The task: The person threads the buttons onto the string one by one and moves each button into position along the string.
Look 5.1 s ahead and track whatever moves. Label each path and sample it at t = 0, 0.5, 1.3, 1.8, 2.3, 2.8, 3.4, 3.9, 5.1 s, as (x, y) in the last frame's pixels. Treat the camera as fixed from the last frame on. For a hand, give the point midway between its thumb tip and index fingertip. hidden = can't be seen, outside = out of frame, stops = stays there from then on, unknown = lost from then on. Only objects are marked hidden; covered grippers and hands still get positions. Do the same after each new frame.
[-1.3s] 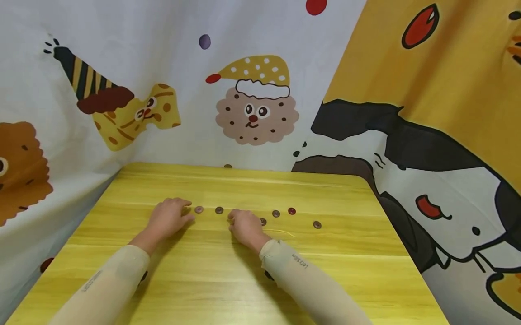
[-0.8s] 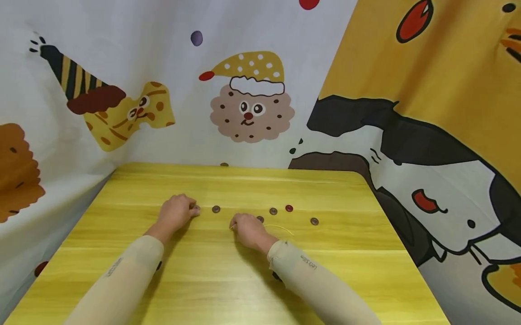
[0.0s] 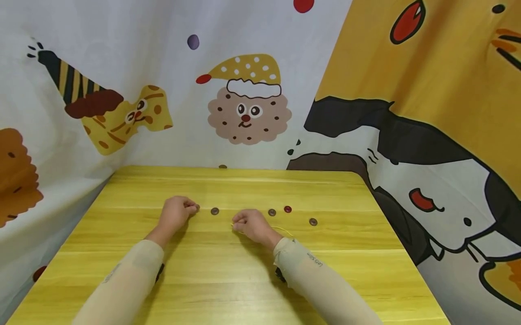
yellow string: (273, 227) (275, 228) (277, 228) (254, 225) (255, 225) (255, 225) (253, 226) stops
pale pink button: (196, 208) (208, 205) (208, 205) (233, 191) (239, 189) (241, 191) (243, 194) (244, 197) (243, 205)
left hand: (197, 210) (210, 204) (210, 204) (232, 193) (239, 193) (240, 194) (242, 197) stops
right hand: (233, 226) (235, 224) (238, 222) (245, 201) (249, 195) (249, 196) (246, 195) (246, 198) (246, 202)

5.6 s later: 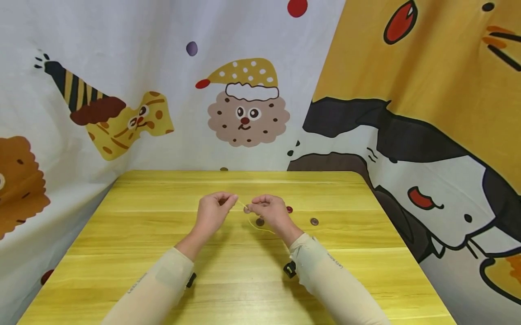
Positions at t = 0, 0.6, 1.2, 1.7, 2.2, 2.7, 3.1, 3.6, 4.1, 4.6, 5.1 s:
yellow string: (253, 225) (251, 213) (254, 217) (255, 217) (254, 218) (256, 219) (256, 226) (254, 224) (257, 229) (267, 231) (267, 232)
pale pink button: (247, 209) (253, 214) (264, 222) (274, 231) (281, 234) (283, 235) (283, 236) hidden hidden hidden hidden
left hand: (238, 200) (233, 199) (230, 199) (229, 201) (227, 204) (229, 204) (233, 208) (239, 208) (239, 211) (214, 212) (219, 217)
right hand: (250, 205) (256, 210) (267, 220) (277, 226) (284, 229) (287, 231) (284, 222) (239, 213) (245, 217) (257, 215) (258, 217)

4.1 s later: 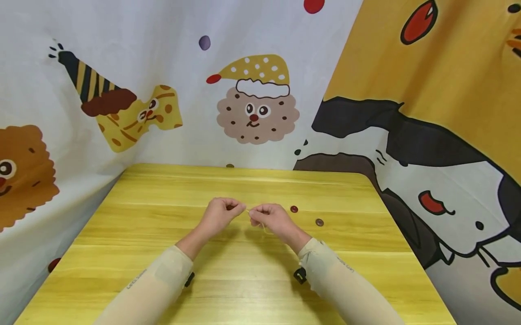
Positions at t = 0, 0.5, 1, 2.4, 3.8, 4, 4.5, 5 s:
yellow string: (263, 227) (273, 230) (272, 231) (263, 220) stops
dark brown button: hidden (222, 209) (222, 209) (245, 197) stops
left hand: (245, 208) (220, 209) (224, 213) (244, 200) stops
right hand: (251, 215) (263, 213) (264, 215) (254, 206) stops

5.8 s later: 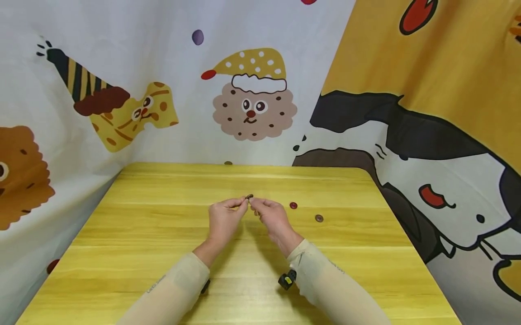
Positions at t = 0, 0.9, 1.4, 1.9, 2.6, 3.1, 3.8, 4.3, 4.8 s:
yellow string: (258, 212) hidden hidden (266, 217) (266, 215) (266, 216) (265, 223) (265, 220) (270, 221)
dark brown button: (250, 196) (249, 198) (252, 202) (261, 212) (280, 225) (283, 229) stops
right hand: (251, 202) (253, 203) (254, 205) (263, 213) (283, 227) (286, 230) (289, 219) (252, 204) (262, 208)

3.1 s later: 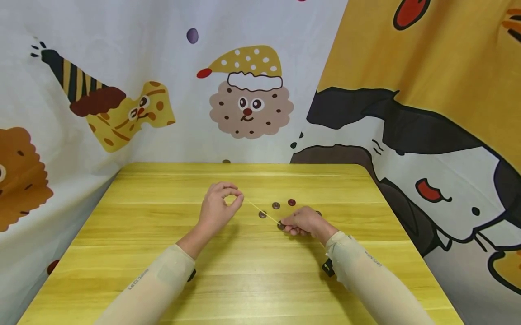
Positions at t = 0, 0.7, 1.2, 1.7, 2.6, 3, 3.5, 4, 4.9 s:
yellow string: (264, 213) (263, 219) (263, 217) (268, 218) (281, 219) (280, 219) (281, 219) (265, 206) (256, 196)
brown button: (262, 214) (262, 214) (262, 214) (262, 214) (264, 216) (261, 209) (257, 201) (246, 189) (248, 191)
left hand: (244, 198) (246, 202) (249, 201) (251, 204) (265, 222) (259, 219) (259, 205) (246, 193) (249, 194)
right hand: (284, 227) (288, 216) (250, 201) (260, 205) (276, 204) (274, 204) (275, 204) (258, 198) (256, 197)

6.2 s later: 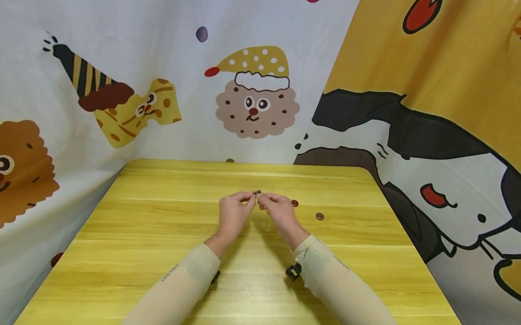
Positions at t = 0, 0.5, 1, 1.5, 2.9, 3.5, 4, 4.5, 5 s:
yellow string: (263, 203) (263, 203) (262, 203) (260, 202) (266, 210) (267, 212) (268, 214) (268, 216) (256, 205)
brown button: (257, 192) (259, 192) (258, 195) (258, 196) (276, 217) (279, 221) (280, 226) stops
right hand: (258, 197) (260, 195) (261, 201) (259, 201) (279, 220) (282, 224) (284, 228) (285, 223) (256, 204)

